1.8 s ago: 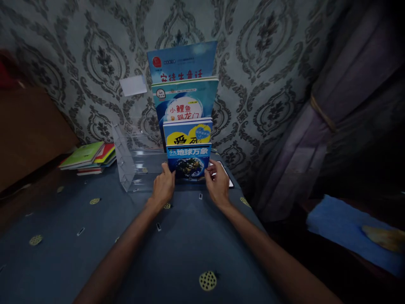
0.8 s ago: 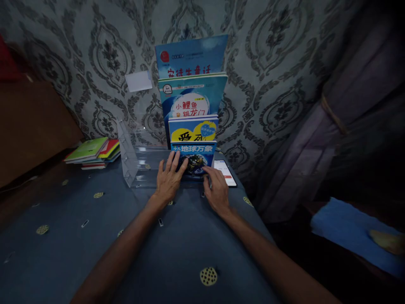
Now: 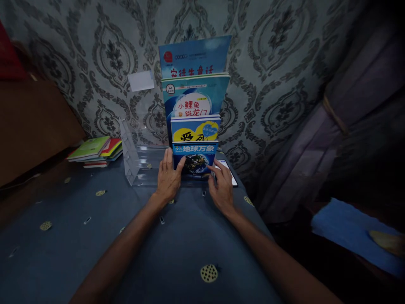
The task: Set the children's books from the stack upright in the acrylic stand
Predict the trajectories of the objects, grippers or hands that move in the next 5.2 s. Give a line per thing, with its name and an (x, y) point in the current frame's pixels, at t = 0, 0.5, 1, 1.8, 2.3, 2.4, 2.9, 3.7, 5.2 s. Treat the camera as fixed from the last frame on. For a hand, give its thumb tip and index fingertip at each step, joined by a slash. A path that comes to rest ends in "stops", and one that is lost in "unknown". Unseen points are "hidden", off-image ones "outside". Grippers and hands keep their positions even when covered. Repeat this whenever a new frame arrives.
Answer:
left hand: (175, 169)/(184, 157) (178, 167)/(180, 156) (175, 162)/(179, 153) (176, 171)/(181, 161) (147, 182)/(153, 174) (129, 178)/(134, 172) (100, 154)/(92, 146) (101, 151)/(96, 151) (87, 156)/(89, 157)
right hand: (211, 175)/(205, 166) (213, 173)/(208, 165) (214, 170)/(209, 165) (215, 172)/(210, 167) (212, 178)/(208, 171) (214, 181)/(210, 175) (207, 195)/(202, 191) (209, 198)/(206, 192) (206, 195)/(203, 195)

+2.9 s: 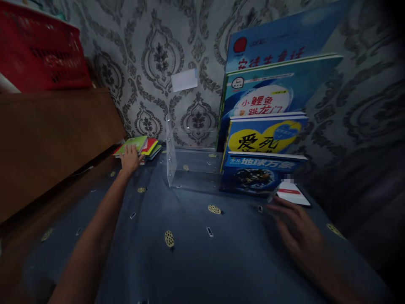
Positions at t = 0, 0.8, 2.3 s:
left hand: (141, 153)/(134, 145) (142, 150)/(136, 150) (130, 154)/(131, 155)

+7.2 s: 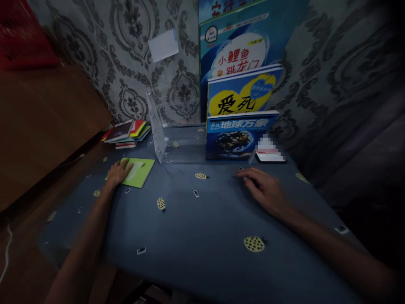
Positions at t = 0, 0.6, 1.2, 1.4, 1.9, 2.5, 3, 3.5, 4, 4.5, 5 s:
green book with girl on the front cover: (132, 171) (152, 186) (221, 211) (231, 216) (227, 216) (244, 234) (238, 233) (239, 234) (239, 231) (238, 214) (239, 214)
left hand: (131, 163)/(127, 159) (150, 177)/(145, 171) (198, 199)/(193, 193) (200, 204)/(206, 197) (214, 211)/(212, 196) (231, 201)/(236, 188) (218, 198)/(218, 193) (210, 212)/(215, 199) (212, 207)/(217, 194) (220, 191)/(224, 183) (222, 189)/(221, 178)
right hand: (244, 177)/(235, 178) (237, 188)/(226, 188) (215, 225)/(207, 218) (214, 224)/(207, 207) (232, 213)/(228, 186) (265, 257)/(260, 228) (275, 266)/(260, 246) (212, 214)/(205, 191) (231, 207)/(228, 183) (229, 192)/(225, 176) (241, 193)/(240, 176)

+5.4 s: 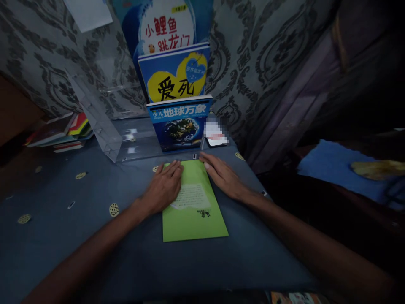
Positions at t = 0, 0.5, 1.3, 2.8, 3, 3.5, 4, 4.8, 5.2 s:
green book with girl on the front cover: (191, 199) (190, 198) (190, 198) (197, 256) (202, 291) (212, 266) (186, 181) (189, 191) (188, 193)
left hand: (180, 178)/(185, 168) (206, 199)/(218, 190) (202, 217)/(210, 200) (174, 282)/(175, 229) outside/(176, 270) (156, 263)/(168, 242) (162, 199)/(161, 183) (170, 193)/(171, 180) (166, 192)/(169, 183)
right hand: (204, 165)/(196, 153) (204, 164)/(199, 152) (200, 173)/(194, 164) (229, 302)/(199, 292) outside outside/(211, 252) (204, 201)/(200, 184) (205, 191)/(204, 175) (206, 194)/(202, 182)

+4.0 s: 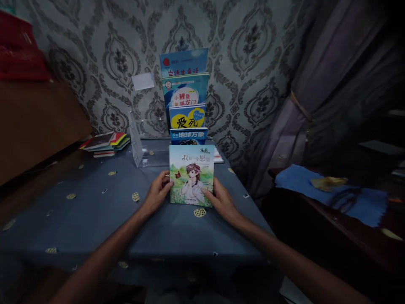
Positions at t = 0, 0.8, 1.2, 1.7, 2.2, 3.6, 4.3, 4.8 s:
green book with girl on the front cover: (192, 175) (193, 189) (192, 191) (194, 193) (195, 194) (193, 188) stops
left hand: (176, 181)/(175, 175) (179, 186)/(180, 181) (176, 188)/(178, 184) (172, 184)/(179, 176) (176, 179)/(177, 170) (219, 218)/(229, 212) (172, 174)/(179, 172) (174, 175)/(179, 171)
right hand: (202, 188)/(201, 180) (205, 189)/(204, 180) (205, 191)/(202, 185) (180, 191)/(173, 188) (184, 180)/(180, 173) (200, 169)/(195, 165) (179, 186)/(171, 183) (177, 220)/(160, 213)

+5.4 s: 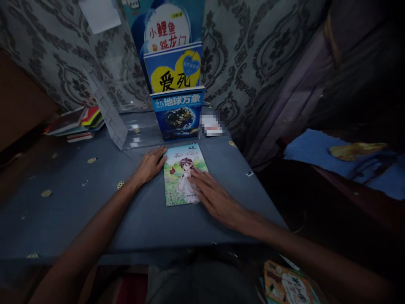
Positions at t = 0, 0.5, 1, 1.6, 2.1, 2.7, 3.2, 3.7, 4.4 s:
green book with girl on the front cover: (187, 174) (188, 176) (187, 177) (168, 183) (181, 181) (180, 182) (180, 183) (180, 183) (179, 188)
left hand: (166, 157)/(168, 150) (167, 160)/(169, 156) (175, 153)/(177, 149) (173, 149)/(173, 148) (172, 151)/(174, 149) (173, 153)/(175, 150) (172, 154)/(174, 152) (172, 154)/(175, 151) (189, 163)/(197, 159)
right hand: (194, 193)/(182, 178) (200, 164)/(192, 155) (202, 147)/(193, 143) (205, 153)/(199, 155) (187, 231)/(169, 204) (192, 217)/(183, 214) (188, 208)/(182, 210) (194, 222)/(186, 223) (154, 229)/(145, 225)

